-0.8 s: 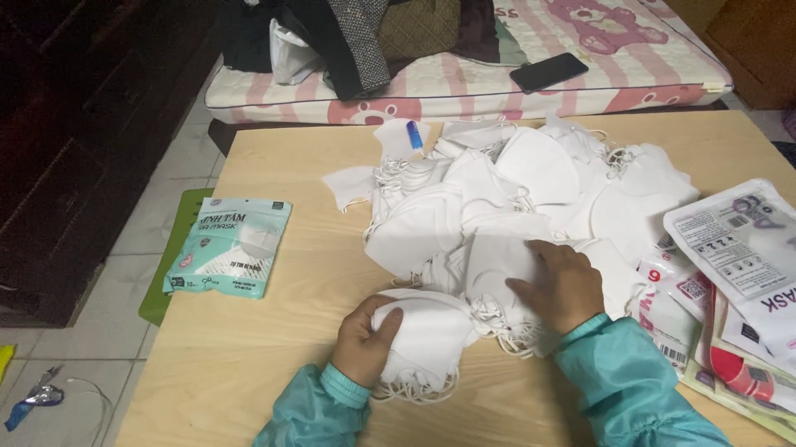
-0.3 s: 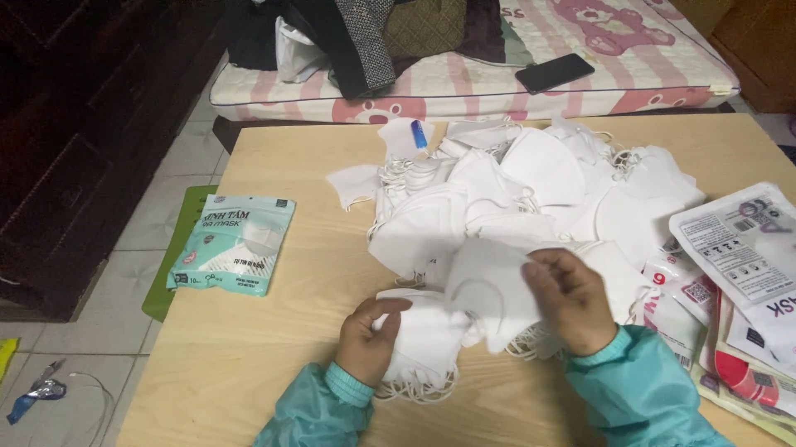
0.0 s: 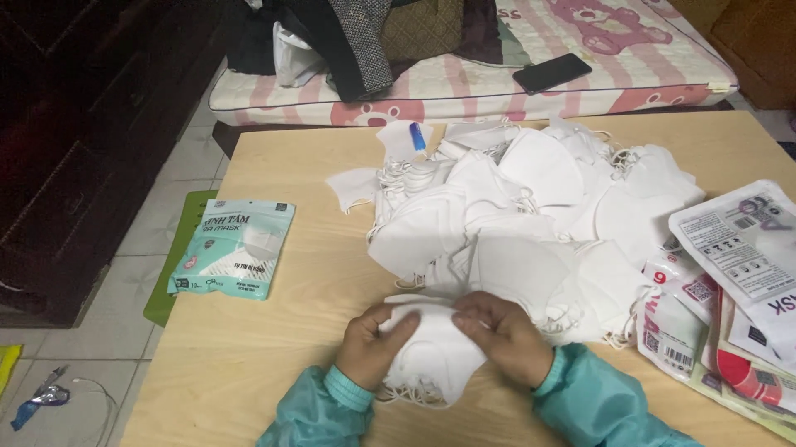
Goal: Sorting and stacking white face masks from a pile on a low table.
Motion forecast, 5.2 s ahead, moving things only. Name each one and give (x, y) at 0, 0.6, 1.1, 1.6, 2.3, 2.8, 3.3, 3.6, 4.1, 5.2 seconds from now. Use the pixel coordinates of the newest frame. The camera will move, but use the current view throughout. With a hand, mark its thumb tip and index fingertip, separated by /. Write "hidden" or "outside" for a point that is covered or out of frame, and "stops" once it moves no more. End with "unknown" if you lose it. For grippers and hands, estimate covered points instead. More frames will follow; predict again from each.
white face mask: (435, 346) (431, 340) (424, 332) (422, 328) hidden hidden hidden hidden hidden hidden
white face mask: (516, 271) (516, 271) (510, 274) (518, 272) (441, 323) (431, 329) (430, 325) hidden hidden hidden
white face mask: hidden hidden hidden hidden (511, 263) (511, 263) (507, 277) (484, 298) (429, 333) (425, 331)
left hand: (410, 322)/(414, 314) (407, 321)/(407, 313) (399, 313)/(399, 294) (390, 305)/(396, 292) (383, 302)/(400, 297) (394, 310)/(401, 295) (391, 313)/(405, 301) (391, 304)/(400, 297) (398, 311)/(404, 307) (388, 306)/(388, 303)
right hand: (462, 320)/(455, 316) (523, 282)/(543, 242) (544, 268)/(542, 252) (563, 258)/(562, 246) (479, 299)/(474, 291) (505, 287)/(513, 257) (535, 271)/(540, 256) (511, 290)/(502, 280) (480, 297)/(479, 279) (530, 270)/(533, 258)

